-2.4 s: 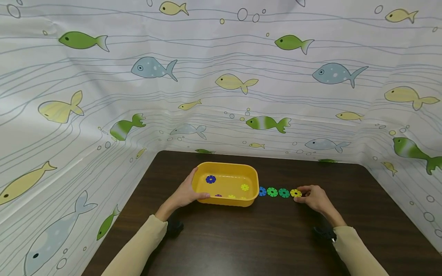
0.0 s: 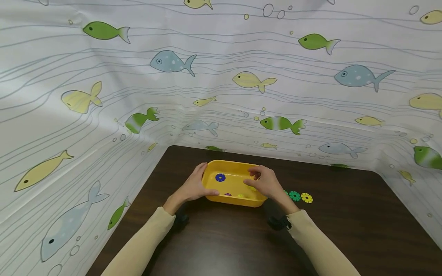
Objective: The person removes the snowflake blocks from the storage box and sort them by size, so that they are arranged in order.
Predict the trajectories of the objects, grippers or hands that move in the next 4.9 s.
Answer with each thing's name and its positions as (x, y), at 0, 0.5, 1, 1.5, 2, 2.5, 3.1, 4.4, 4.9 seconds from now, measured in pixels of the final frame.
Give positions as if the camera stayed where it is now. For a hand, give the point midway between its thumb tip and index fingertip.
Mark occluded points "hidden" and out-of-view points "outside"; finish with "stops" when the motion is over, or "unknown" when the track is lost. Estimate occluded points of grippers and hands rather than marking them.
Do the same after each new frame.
large dark blue snowflake block: (220, 177) (220, 177) (221, 177) (219, 178) (219, 179) (220, 178) (229, 179) (285, 188) (309, 193)
right hand: (243, 178) (221, 177) (216, 182) (213, 182) (214, 185) (214, 185) (222, 183) (283, 190) (306, 195)

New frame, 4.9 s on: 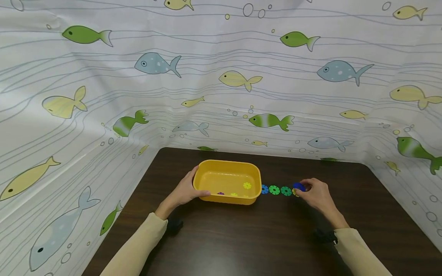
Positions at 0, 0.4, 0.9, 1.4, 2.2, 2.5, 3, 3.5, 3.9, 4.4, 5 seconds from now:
large dark blue snowflake block: (299, 187) (308, 189) (310, 192) stops
small lime-yellow snowflake block: (247, 186) (247, 186) (247, 186) (247, 186) (247, 186) (247, 186) (247, 186) (245, 184) (244, 183) (242, 181) (254, 178)
right hand: (296, 190) (306, 193) (308, 194) (308, 193) (273, 180) (251, 179) (244, 186) (243, 187) (241, 188) (238, 183) (250, 181)

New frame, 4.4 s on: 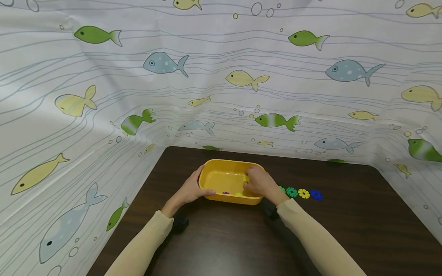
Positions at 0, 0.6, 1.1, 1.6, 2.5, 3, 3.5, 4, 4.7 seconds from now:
small lime-yellow snowflake block: (247, 181) (260, 179) (281, 184) (308, 190) (328, 194) stops
right hand: (243, 183) (255, 181) (278, 186) (306, 192) (326, 196) (326, 196) (322, 188) (277, 183) (247, 196)

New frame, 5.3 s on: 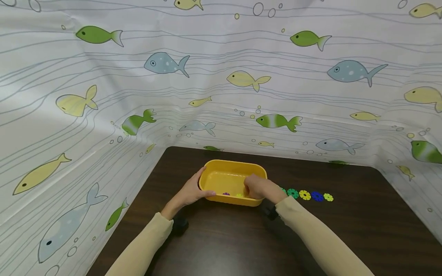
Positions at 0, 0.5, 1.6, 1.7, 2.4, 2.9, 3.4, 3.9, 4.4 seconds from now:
small lime-yellow snowflake block: hidden (246, 190) (248, 182) (249, 182) (277, 185) (308, 189) (329, 193) (340, 198) (339, 198)
right hand: (247, 196) (247, 195) (242, 185) (244, 184) (274, 188) (306, 193) (327, 196) (339, 199) (338, 200)

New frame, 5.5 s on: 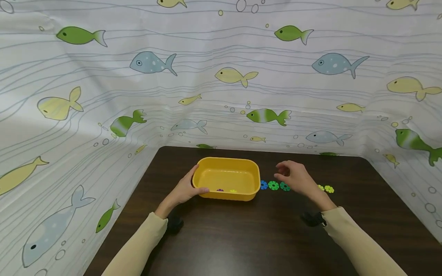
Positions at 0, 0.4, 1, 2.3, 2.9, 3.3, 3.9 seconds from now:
right hand: (274, 174) (246, 180) (233, 189) (231, 193) stops

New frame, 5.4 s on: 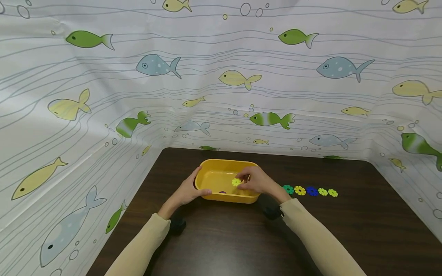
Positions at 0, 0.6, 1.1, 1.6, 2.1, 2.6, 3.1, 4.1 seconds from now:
small lime-yellow snowflake block: (236, 182) (266, 179) (303, 178) (332, 181) (343, 189) (344, 193) stops
right hand: (233, 185) (264, 182) (301, 181) (331, 184) (344, 191) (346, 195) (342, 188) (250, 184)

